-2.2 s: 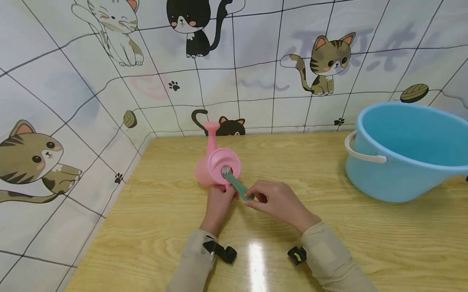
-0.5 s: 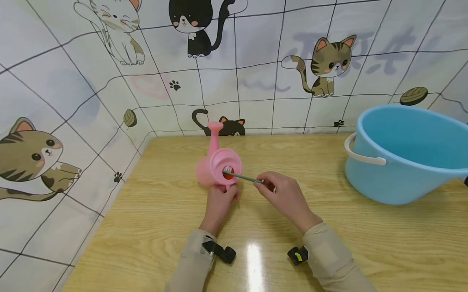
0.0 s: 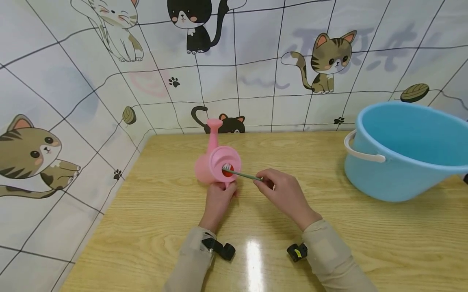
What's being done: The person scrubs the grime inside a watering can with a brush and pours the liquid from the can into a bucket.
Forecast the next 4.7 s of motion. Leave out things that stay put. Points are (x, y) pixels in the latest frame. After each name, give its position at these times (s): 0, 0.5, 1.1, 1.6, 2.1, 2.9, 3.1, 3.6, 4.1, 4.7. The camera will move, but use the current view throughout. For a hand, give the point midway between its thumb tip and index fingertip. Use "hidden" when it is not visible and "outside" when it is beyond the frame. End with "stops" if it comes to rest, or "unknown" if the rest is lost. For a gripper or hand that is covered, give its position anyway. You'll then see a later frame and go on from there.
right hand: (257, 182) (254, 186) (255, 185) (258, 182) (262, 179) (255, 185) (253, 189) stops

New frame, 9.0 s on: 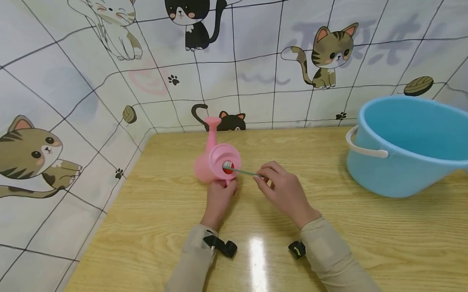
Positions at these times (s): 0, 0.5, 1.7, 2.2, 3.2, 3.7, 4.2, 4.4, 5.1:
green brush: (244, 171) (243, 174) (233, 179) (232, 179) (238, 174) (238, 172) (237, 172) (237, 172) (231, 178)
right hand: (258, 180) (258, 182) (243, 197) (240, 199) (245, 187) (244, 184) (245, 183) (244, 184) (241, 194)

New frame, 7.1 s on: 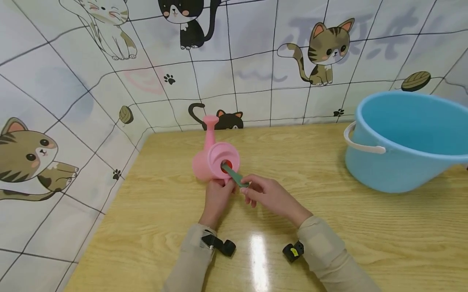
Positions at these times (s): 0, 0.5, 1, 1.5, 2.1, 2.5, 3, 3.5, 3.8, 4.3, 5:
right hand: (243, 189) (244, 188) (248, 187) (246, 187) (241, 190) (242, 187) (242, 187) (249, 184) (253, 183) (248, 186) (247, 187)

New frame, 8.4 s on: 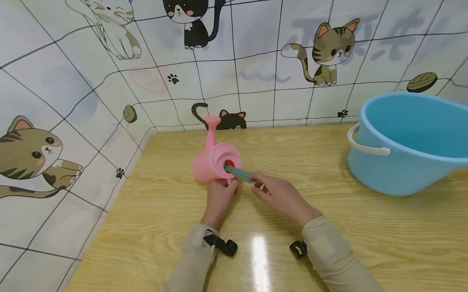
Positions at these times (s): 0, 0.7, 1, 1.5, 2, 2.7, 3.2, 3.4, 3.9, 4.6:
green brush: (241, 174) (241, 173) (241, 175) (239, 173) (238, 176) (235, 172) (236, 176) (237, 176) (233, 177) (232, 179)
right hand: (253, 185) (254, 186) (254, 188) (251, 184) (248, 189) (240, 185) (246, 185) (247, 186) (243, 191) (240, 196)

